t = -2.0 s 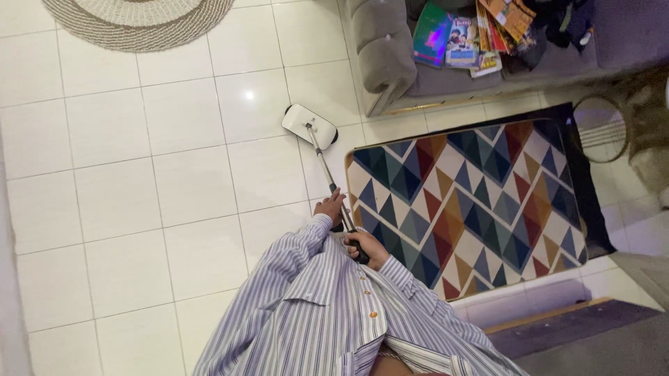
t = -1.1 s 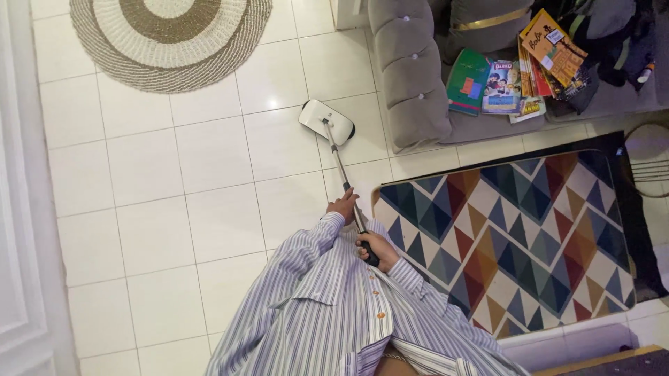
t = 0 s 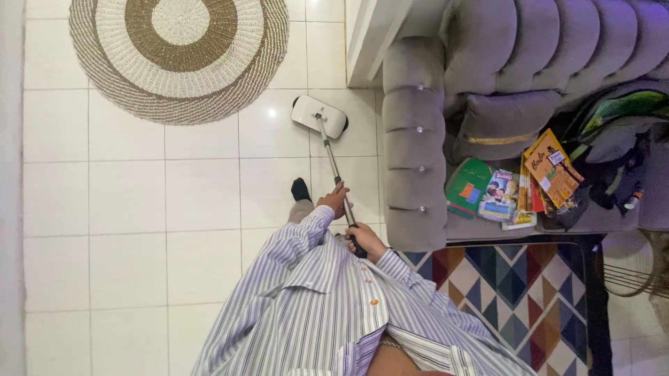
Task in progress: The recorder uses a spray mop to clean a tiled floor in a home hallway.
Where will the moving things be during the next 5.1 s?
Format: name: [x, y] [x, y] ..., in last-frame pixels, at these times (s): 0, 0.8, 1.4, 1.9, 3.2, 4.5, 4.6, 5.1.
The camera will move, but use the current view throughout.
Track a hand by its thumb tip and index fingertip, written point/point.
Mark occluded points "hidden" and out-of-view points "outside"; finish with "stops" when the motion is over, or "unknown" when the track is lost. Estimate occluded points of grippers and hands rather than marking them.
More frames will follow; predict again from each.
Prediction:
white flat mop with metal handle: [327, 143] [310, 59] outside outside outside outside outside outside
left hand: [352, 206]/[348, 191] [332, 126]/[328, 110] [340, 56]/[335, 42] [333, 14]/outside outside outside outside outside
right hand: [347, 229]/[349, 231] [319, 140]/[329, 141] [332, 56]/[342, 60] outside/[341, 7] outside outside outside outside

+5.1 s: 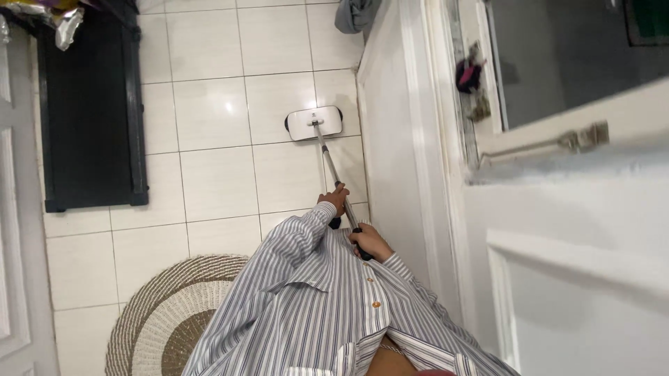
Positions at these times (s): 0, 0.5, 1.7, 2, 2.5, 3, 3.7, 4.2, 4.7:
white flat mop with metal handle: [324, 148] [315, 96] outside outside [238, 32] [251, 133] [210, 95] outside outside
left hand: [341, 208]/[347, 192] [341, 159]/[343, 145] [316, 36]/[314, 22] outside [301, 15]/[290, 19] [284, 79]/[275, 90] [262, 67]/[255, 68] outside outside
right hand: [349, 236]/[354, 236] [347, 173]/[348, 174] [322, 29]/[329, 27] outside outside [272, 28]/[273, 37] outside/[262, 0] outside outside

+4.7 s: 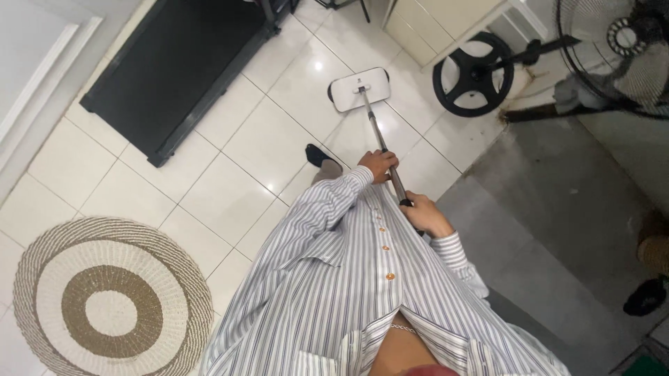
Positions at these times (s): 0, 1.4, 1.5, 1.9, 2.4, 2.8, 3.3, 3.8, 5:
white flat mop with metal handle: [371, 115] [171, 152] [162, 157] [126, 179] [86, 219] [41, 210] outside outside outside
left hand: [388, 179]/[394, 166] [244, 109]/[240, 111] [232, 110]/[229, 114] [186, 123]/[178, 128] [147, 166]/[141, 167] [111, 165]/[101, 164] [51, 157]/[43, 161] outside outside
right hand: [400, 206]/[403, 198] [225, 88]/[224, 93] [209, 84]/[205, 90] [149, 98]/[154, 105] [108, 163]/[115, 159] [66, 174]/[67, 161] outside outside outside

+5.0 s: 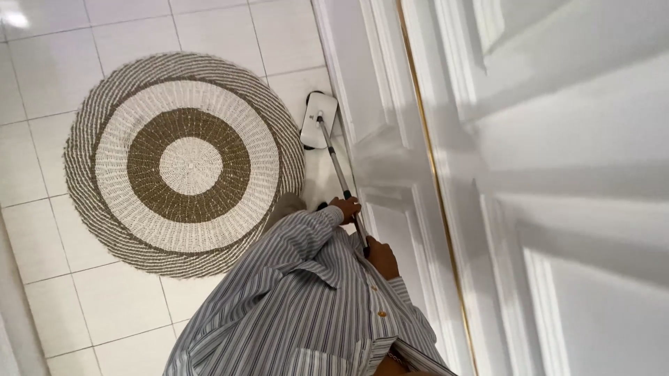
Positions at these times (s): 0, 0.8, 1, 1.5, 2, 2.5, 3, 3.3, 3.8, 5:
white flat mop with metal handle: [330, 149] [289, 62] [280, 43] outside outside outside outside outside outside outside
left hand: [353, 220]/[357, 211] [314, 139]/[321, 127] [306, 124]/[315, 106] [310, 44]/[305, 32] outside outside outside outside outside outside
right hand: [366, 250]/[368, 241] [320, 156]/[325, 146] [310, 131]/[312, 125] [303, 48]/[305, 51] outside outside outside outside outside outside

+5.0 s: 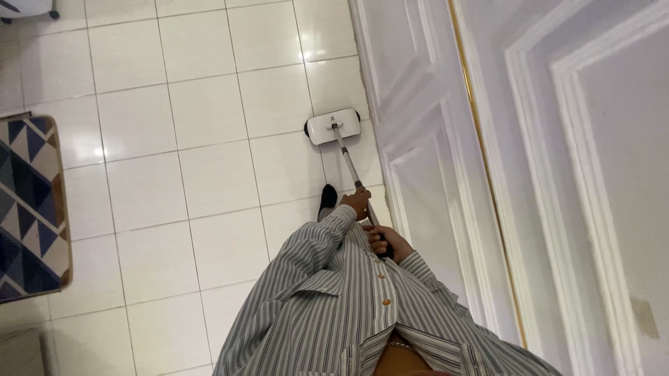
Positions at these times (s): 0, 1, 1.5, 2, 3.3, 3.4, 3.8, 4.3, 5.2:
white flat mop with metal handle: [344, 150] [324, 32] outside outside outside outside outside outside outside
left hand: [366, 212]/[368, 195] [347, 105]/[351, 90] [331, 36]/[335, 23] outside outside outside outside outside outside
right hand: [372, 232]/[363, 227] [354, 102]/[346, 102] [334, 24]/[333, 22] outside outside outside outside outside outside

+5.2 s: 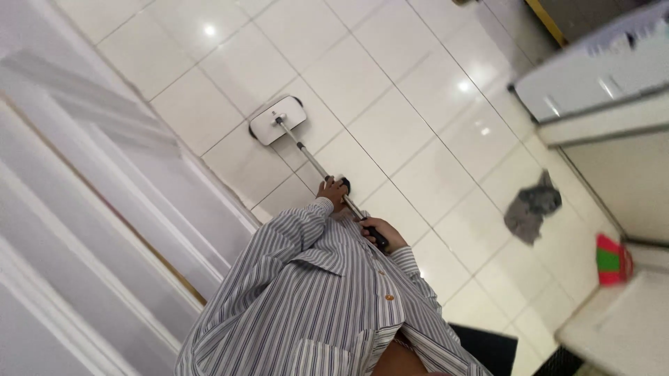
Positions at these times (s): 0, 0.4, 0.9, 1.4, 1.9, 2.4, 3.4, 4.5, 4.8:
white flat mop with metal handle: [300, 145] [286, 104] [260, 82] [216, 62] [183, 27] outside outside outside outside
left hand: [347, 206]/[346, 191] [326, 159]/[308, 141] [283, 193]/[282, 199] [250, 157]/[247, 162] [267, 129]/[265, 132] [219, 103]/[215, 115] [152, 5]/outside outside outside
right hand: [363, 221]/[355, 224] [344, 169]/[338, 172] [326, 152]/[321, 149] [288, 123]/[283, 125] [253, 97]/[253, 104] [225, 55]/[224, 62] outside outside outside

